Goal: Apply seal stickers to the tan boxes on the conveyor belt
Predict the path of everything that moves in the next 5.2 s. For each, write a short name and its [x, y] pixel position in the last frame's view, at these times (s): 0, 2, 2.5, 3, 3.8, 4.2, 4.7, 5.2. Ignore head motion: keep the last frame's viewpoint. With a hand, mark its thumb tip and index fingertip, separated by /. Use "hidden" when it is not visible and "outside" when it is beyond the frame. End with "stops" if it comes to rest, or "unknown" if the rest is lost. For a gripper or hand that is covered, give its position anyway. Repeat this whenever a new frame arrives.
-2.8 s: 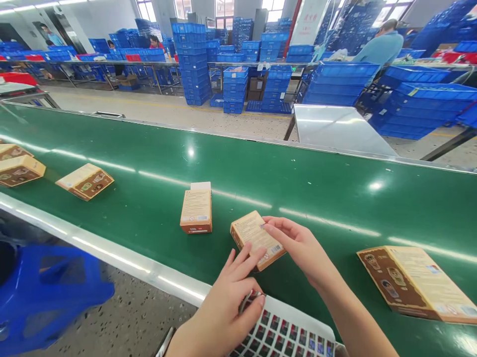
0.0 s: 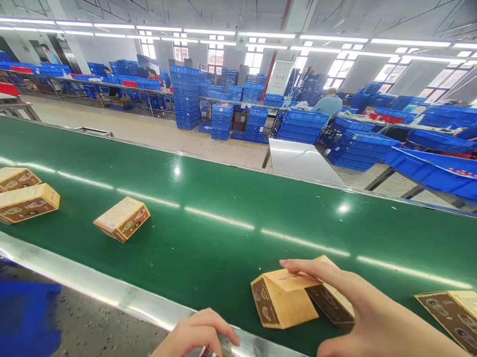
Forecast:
tan and brown box: [285, 297] [371, 324] [265, 281] [288, 289] [317, 302] [331, 307] [354, 313] [354, 313]
right hand: [318, 338]/[286, 271] [349, 320]/[411, 315] [267, 282]/[271, 255] [278, 340]/[264, 344] [329, 277]/[318, 287] [337, 282]/[336, 295] [364, 305]/[358, 301] [329, 351]/[304, 346]

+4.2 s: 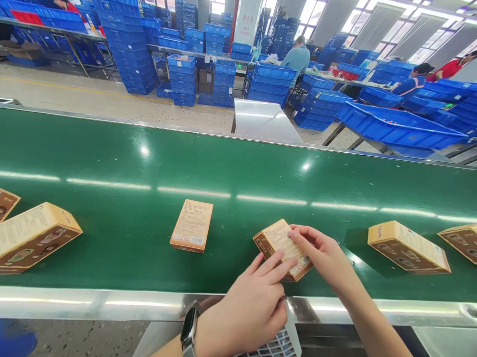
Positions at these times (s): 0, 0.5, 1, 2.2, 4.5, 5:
seal sticker sheet: [277, 339] [296, 315] [266, 321] [261, 324] [215, 345] [215, 343]
tan and brown box: [283, 250] [449, 259] stops
tan and brown box: [192, 225] [192, 225] [192, 225] [264, 235] [370, 245] [370, 245]
left hand: [284, 304]/[286, 313] [282, 289]/[278, 306] [266, 299]/[258, 302] [267, 297]/[266, 308] [212, 317]/[206, 333] [215, 314]/[203, 337]
right hand: [289, 230]/[289, 239] [306, 243]/[303, 240] [278, 285]/[260, 287] [271, 215]/[275, 224] [236, 312]/[228, 312] [284, 254]/[295, 237]

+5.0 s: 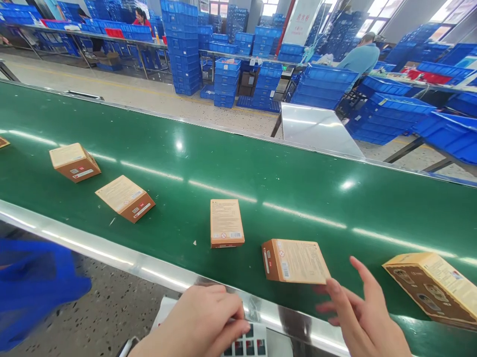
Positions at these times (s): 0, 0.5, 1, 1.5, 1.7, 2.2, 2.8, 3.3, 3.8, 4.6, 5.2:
seal sticker sheet: [247, 341] [301, 353] [297, 355] outside outside [299, 350] [300, 342] [303, 348] [294, 344] outside [254, 340]
tan and brown box: [295, 262] [296, 261] [314, 265] [329, 269] [338, 270] outside stops
tan and brown box: [226, 222] [226, 222] [226, 222] [226, 222] [226, 222] [226, 222] [226, 222] [226, 222] [359, 261] [401, 275] outside
tan and brown box: [125, 198] [125, 198] [125, 198] [125, 198] [125, 198] [125, 198] [125, 198] [125, 198] [125, 198] [125, 198] [287, 256]
left hand: [249, 313]/[234, 330] [299, 341]/[286, 325] [313, 334]/[300, 321] [334, 343]/[317, 328] [342, 347]/[324, 332] [303, 331]/[298, 321] [291, 312]/[293, 321] [300, 301]/[299, 313] [335, 307]/[324, 309] [370, 356]/[355, 345] [244, 315]/[240, 322]
right hand: [331, 275]/[343, 260] [312, 247]/[326, 227] [330, 251]/[317, 250] [342, 254]/[338, 263] [357, 253]/[376, 253] [318, 322]/[308, 300] [334, 319]/[322, 313] [361, 297]/[355, 304] [370, 244]/[357, 244] [406, 247]/[413, 246] [298, 272]/[298, 255]

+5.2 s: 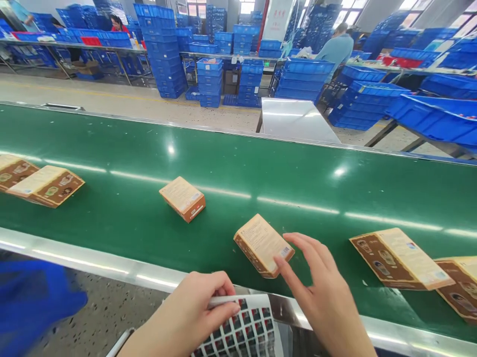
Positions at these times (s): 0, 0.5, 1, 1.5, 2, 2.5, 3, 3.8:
seal sticker sheet: [242, 329] [259, 347] outside [297, 340] [307, 346] [303, 347] [243, 324] [257, 330]
tan and brown box: [262, 245] [285, 250] [303, 253] [320, 257] [339, 259] [394, 275] stops
tan and brown box: [183, 198] [183, 198] [183, 198] [183, 198] [183, 198] [183, 198] [239, 236] [354, 256]
left hand: [232, 307]/[228, 315] [254, 320]/[248, 337] [295, 335]/[283, 335] [316, 317]/[305, 314] [334, 315]/[320, 313] [270, 333]/[278, 322] [235, 309]/[233, 317] [263, 307]/[260, 313]
right hand: [280, 259]/[280, 244] [275, 312]/[259, 307] [329, 249]/[325, 255] [327, 236]/[330, 248] [337, 234]/[343, 234] [283, 219]/[284, 199] [260, 258]/[256, 244] [289, 282]/[287, 291]

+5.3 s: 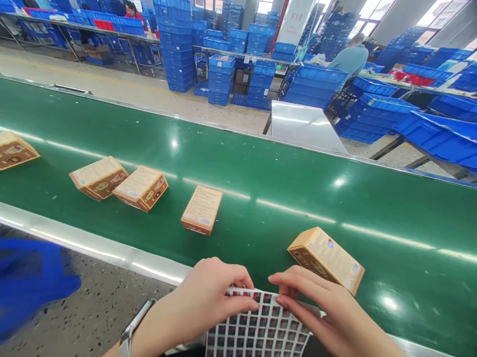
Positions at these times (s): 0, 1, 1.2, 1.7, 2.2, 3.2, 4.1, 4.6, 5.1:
seal sticker sheet: [259, 325] [250, 306] [251, 310] [261, 318] [267, 314] [257, 318] [263, 313] [271, 317] [263, 319]
tan and brown box: [202, 209] [232, 219] [238, 222] [251, 228] [416, 267] stops
tan and brown box: [141, 187] [141, 187] [141, 187] [141, 187] [141, 187] [141, 187] [260, 219] [278, 223] [388, 258]
tan and brown box: [98, 178] [98, 178] [98, 178] [98, 178] [98, 178] [98, 178] [98, 178] [98, 178] [239, 231]
left hand: [256, 307]/[252, 307] [239, 302]/[234, 301] [241, 297]/[236, 299] [258, 304]/[252, 309] [259, 298]/[255, 298] [240, 306]/[233, 310] [262, 282]/[260, 289] [281, 287]/[276, 291] [237, 306]/[230, 315]
right hand: [277, 291]/[267, 291] [247, 215]/[252, 196] [255, 209]/[258, 221] [265, 214]/[269, 222] [268, 260]/[265, 252] [262, 217]/[271, 199] [276, 208]/[275, 215] [298, 208]/[311, 208] [247, 236]/[245, 203]

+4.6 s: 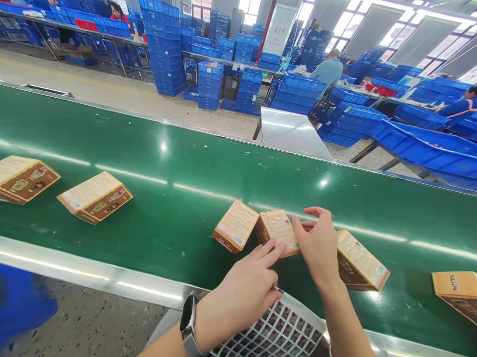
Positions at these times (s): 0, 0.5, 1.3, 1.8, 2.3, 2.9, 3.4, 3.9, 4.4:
seal sticker sheet: [272, 329] [264, 334] [258, 325] [265, 349] [271, 355] [267, 323] [239, 334] [231, 345] [245, 347]
tan and brown box: [277, 233] [387, 268] stops
tan and brown box: [236, 226] [238, 241] [263, 248] [277, 251] [291, 253] [361, 277] stops
tan and brown box: [95, 197] [95, 197] [95, 197] [95, 197] [95, 197] [95, 197] [95, 197] [223, 236] [236, 253]
left hand: [280, 296]/[275, 300] [237, 322]/[230, 333] [239, 296]/[241, 317] [259, 312]/[256, 329] [278, 319]/[274, 339] [260, 299]/[260, 314] [236, 287]/[232, 314] [239, 342]/[234, 351] [240, 321]/[238, 331]
right hand: [292, 214]/[304, 213] [243, 244]/[240, 211] [280, 298]/[270, 303] [288, 241]/[284, 242] [303, 242]/[306, 247] [274, 307]/[263, 295] [261, 295]/[245, 297] [232, 229]/[233, 198] [255, 238]/[251, 242]

